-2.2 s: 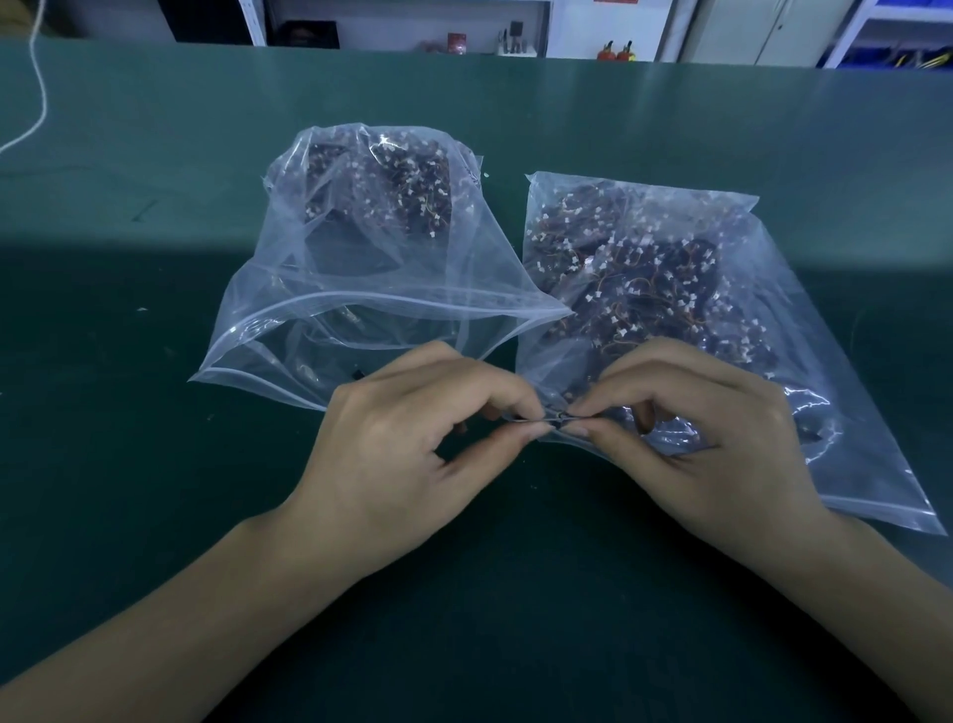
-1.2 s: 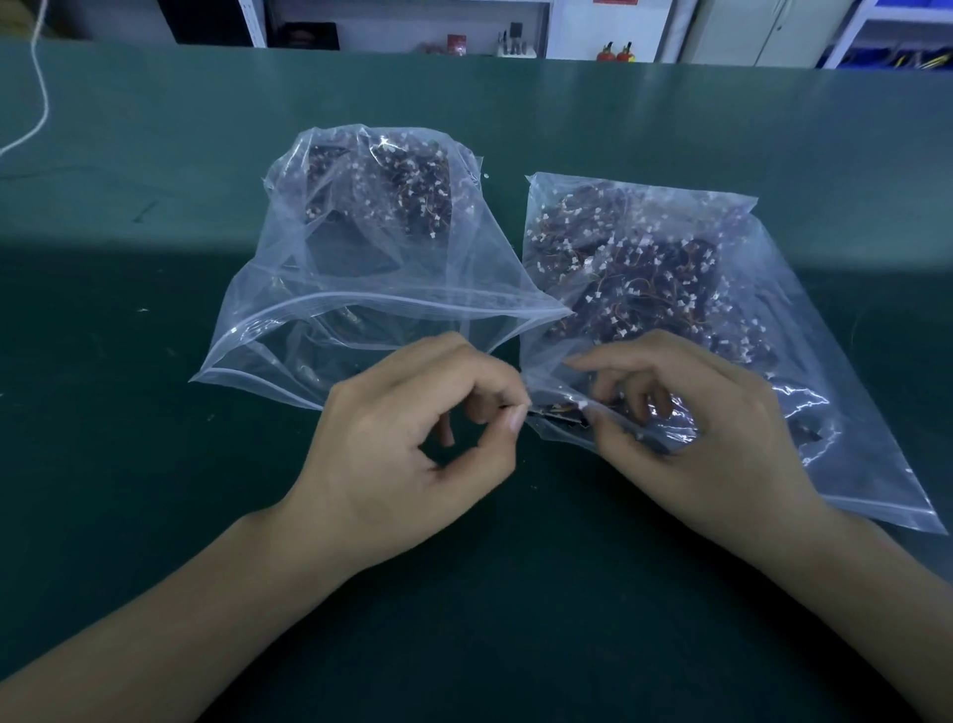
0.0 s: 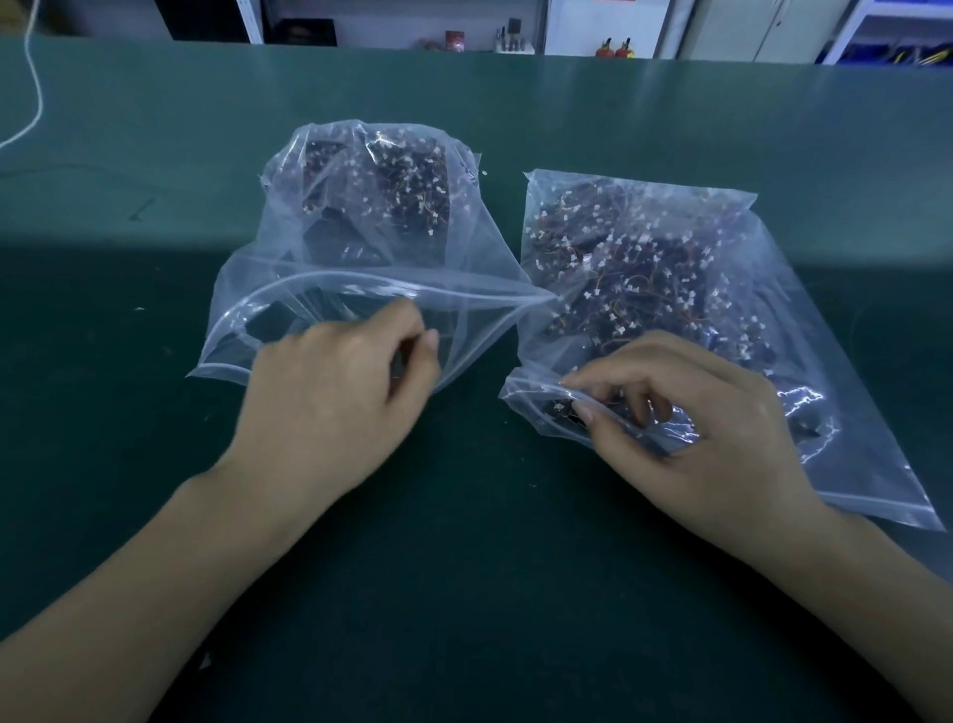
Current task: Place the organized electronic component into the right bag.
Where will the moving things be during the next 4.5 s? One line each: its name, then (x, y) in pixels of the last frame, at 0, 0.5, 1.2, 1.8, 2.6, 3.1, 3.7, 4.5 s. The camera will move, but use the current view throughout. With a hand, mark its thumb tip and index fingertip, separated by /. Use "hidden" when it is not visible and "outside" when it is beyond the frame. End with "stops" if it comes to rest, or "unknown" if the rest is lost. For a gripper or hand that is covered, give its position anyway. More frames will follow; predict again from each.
small black component with wire and white plug: (384, 380) (396, 376) (549, 422) (549, 428) (553, 410) (554, 410) (555, 416) (577, 412)
left hand: (423, 329)/(397, 361) (425, 369)/(388, 376) (538, 431)/(520, 421) (527, 426)/(523, 429) (532, 405)/(517, 402) (533, 406)/(518, 408) (532, 406)/(517, 410) (540, 408)/(549, 405)
right hand: (592, 402)/(574, 386) (591, 402)/(571, 382) (572, 414)/(562, 362) (566, 420)/(563, 413) (576, 417)/(573, 405) (577, 412)/(577, 410) (570, 420)/(576, 411) (600, 400)/(586, 388)

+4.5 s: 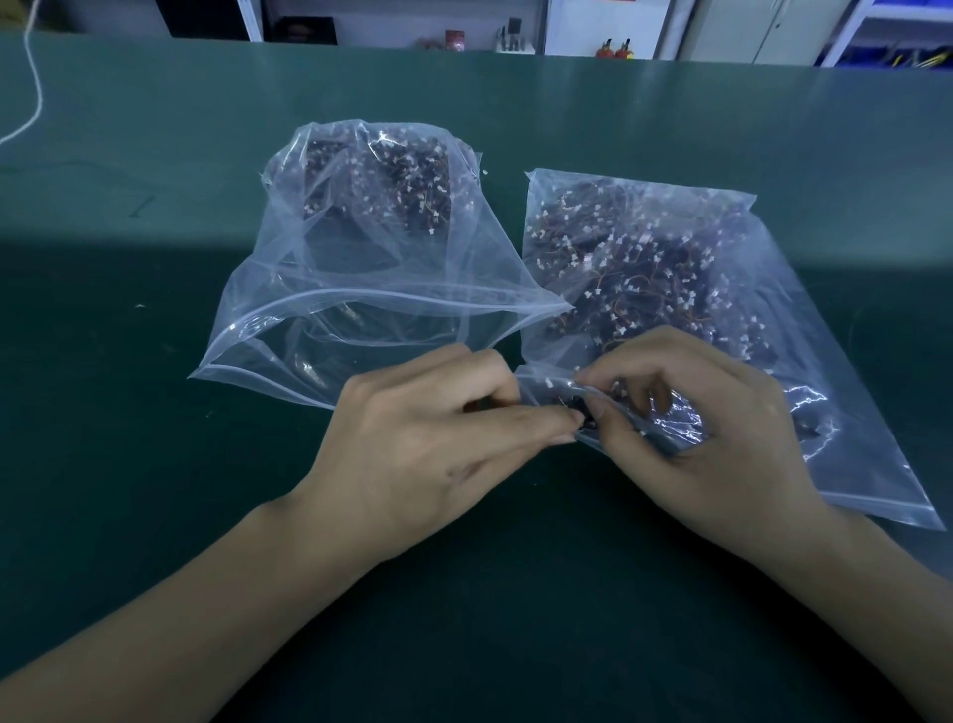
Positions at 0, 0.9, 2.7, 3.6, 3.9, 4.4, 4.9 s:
bunch of black wired components: (380, 179) (380, 179) (380, 179) (393, 173) (391, 181) (389, 197) (409, 293)
clear zip bag full of components: (686, 331) (685, 331) (701, 335) (701, 337) (699, 337) (701, 338) (708, 342)
left hand: (543, 407)/(552, 404) (546, 438)/(577, 418) (425, 197)/(398, 137) (452, 176)/(385, 175) (461, 193)/(417, 153) (437, 217)/(413, 177) (445, 286)/(428, 263)
right hand: (602, 399)/(588, 387) (586, 405)/(571, 397) (558, 420)/(551, 410) stops

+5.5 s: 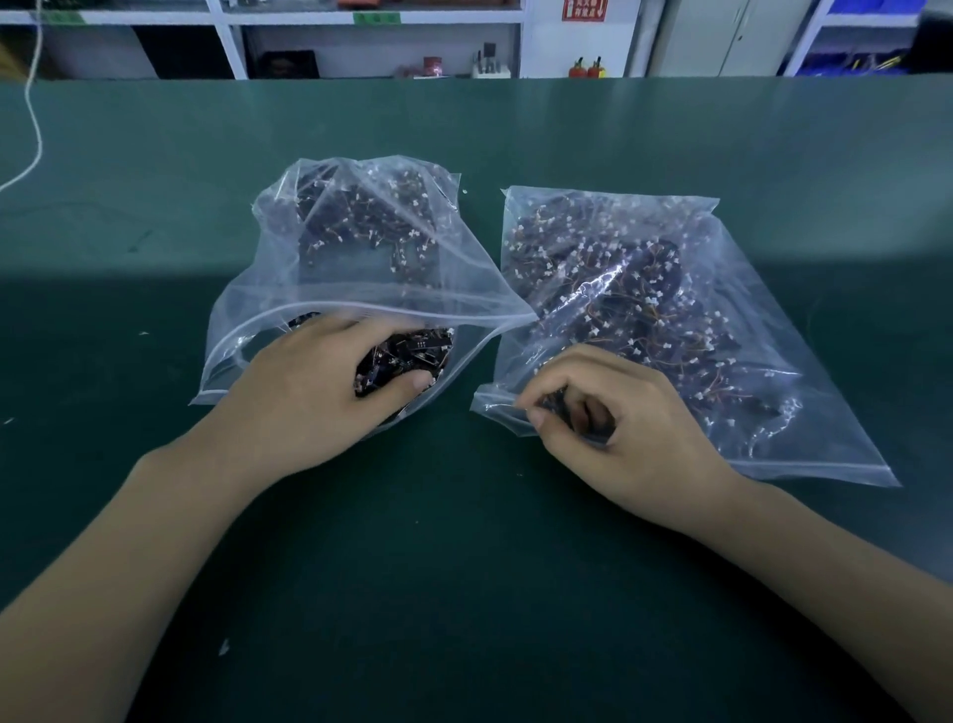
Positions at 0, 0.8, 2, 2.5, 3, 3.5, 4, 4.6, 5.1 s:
small black component with wire and white plug: hidden hidden hidden (407, 315) (489, 344) (507, 373) (504, 378) (503, 402) hidden
bunch of black wired components: (390, 358) (360, 332) stops
left hand: (423, 371)/(425, 319) (405, 331)/(401, 324) (427, 367)/(402, 354) (395, 302)/(386, 317) (466, 342)/(478, 347) (479, 373)/(476, 366) (481, 376)/(478, 374) (474, 384)/(474, 391) (482, 368)/(482, 391)
right hand: (541, 414)/(528, 409) (533, 363)/(522, 362) (518, 388)/(507, 392) (522, 383)/(511, 380) (518, 369)/(522, 325) (518, 375)/(527, 373) (514, 377)/(528, 375) (551, 399)/(543, 363) (550, 380)/(539, 367)

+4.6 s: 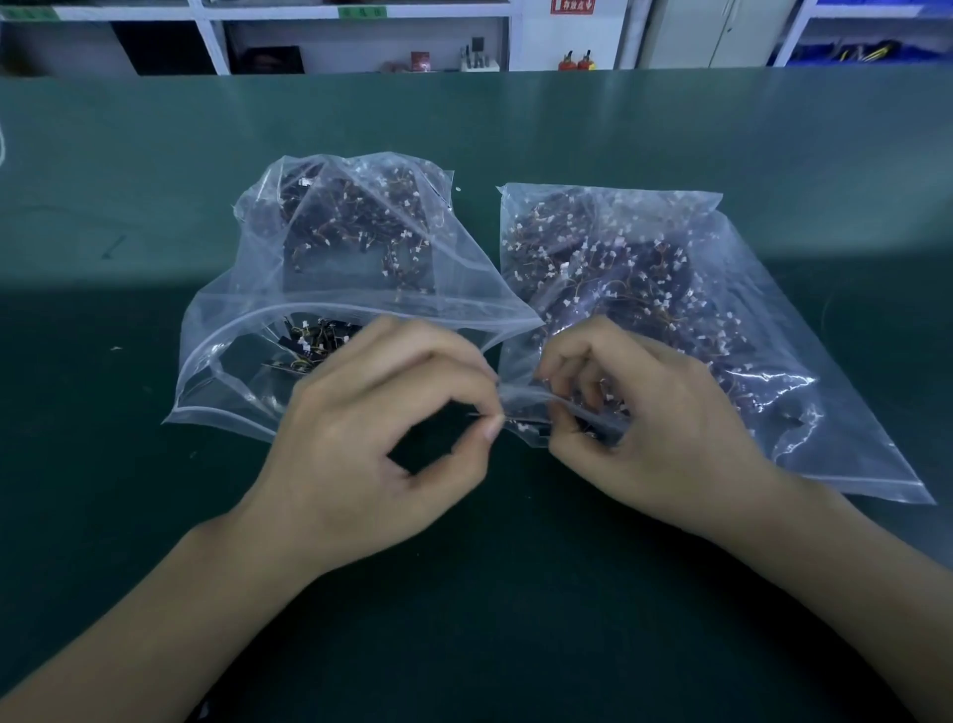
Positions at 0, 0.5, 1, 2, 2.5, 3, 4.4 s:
small black component with wire and white plug: hidden hidden hidden hidden hidden (466, 345) (515, 404)
left hand: (478, 403)/(478, 410) (486, 384)/(485, 408) (468, 398)/(452, 422) (423, 340)/(431, 358) (434, 390)/(437, 390) (426, 334)/(435, 330) (480, 381)/(479, 393)
right hand: (561, 415)/(553, 377) (560, 394)/(548, 381) (555, 423)/(536, 396) (528, 412)/(523, 390) (524, 415)/(521, 399) (527, 411)/(523, 393) (541, 392)/(546, 405)

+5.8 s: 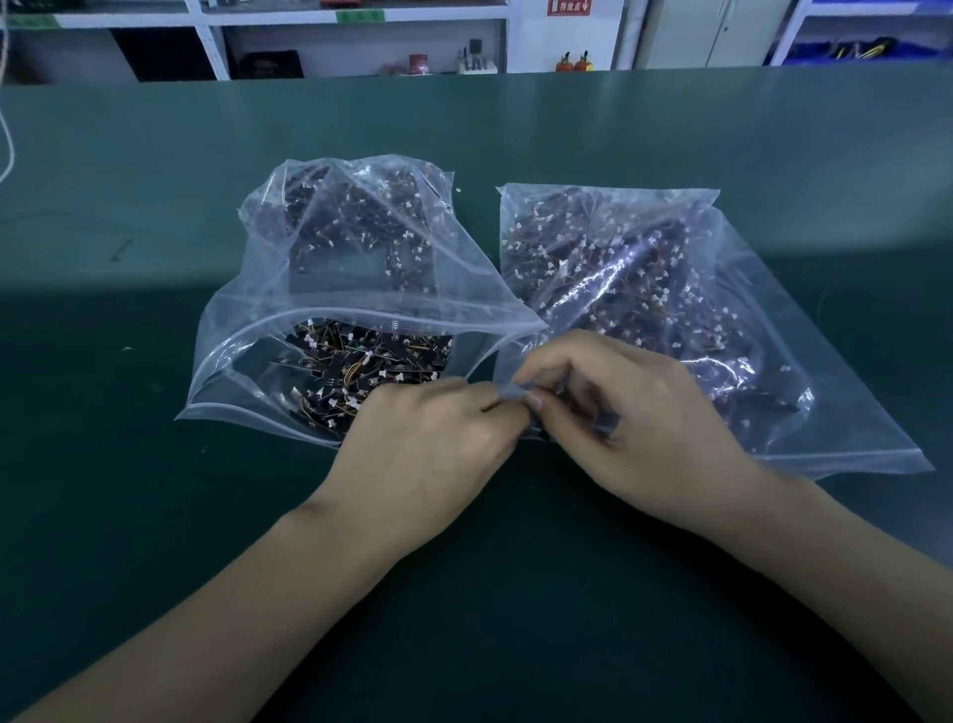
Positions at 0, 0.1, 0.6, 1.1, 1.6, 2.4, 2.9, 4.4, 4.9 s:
small black component with wire and white plug: hidden hidden hidden hidden (459, 332) (519, 375) (524, 386) (545, 400) (543, 409)
left hand: (500, 414)/(495, 426) (503, 411)/(504, 426) (410, 338)/(372, 374) (408, 349)/(393, 351) (424, 324)/(410, 335) (481, 368)/(471, 362) (488, 379)/(474, 377) (485, 376)/(492, 404) (523, 405)/(508, 427)
right hand: (540, 391)/(526, 380) (541, 402)/(525, 387) (552, 423)/(523, 400) (529, 421)/(530, 402) (529, 390)/(531, 357) (545, 373)/(544, 364) (536, 382)/(547, 385) (569, 388)/(555, 357) (564, 390)/(546, 369)

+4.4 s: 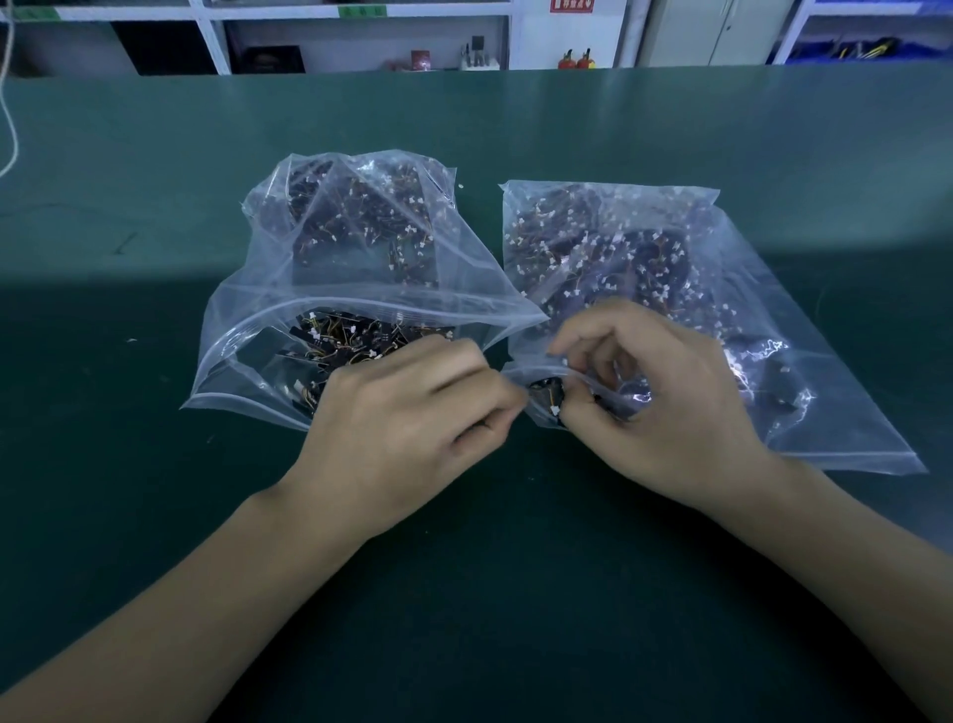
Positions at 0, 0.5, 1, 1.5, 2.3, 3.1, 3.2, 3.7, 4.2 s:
small black component with wire and white plug: hidden hidden hidden hidden (484, 351) (513, 396) (514, 397) (512, 397) (512, 389)
left hand: (488, 369)/(494, 396) (524, 397)/(510, 419) (406, 332)/(365, 351) (412, 321)/(373, 369) (451, 336)/(448, 345) (479, 372)/(469, 391) (480, 376)/(471, 395) (479, 378)/(466, 399) (464, 361)/(462, 389)
right hand: (570, 381)/(556, 350) (565, 383)/(547, 362) (564, 384)/(548, 368) (562, 389)/(542, 363) (534, 379)/(529, 337) (530, 388)/(534, 397) (530, 391)/(534, 398) (530, 391)/(531, 400) (557, 406)/(529, 367)

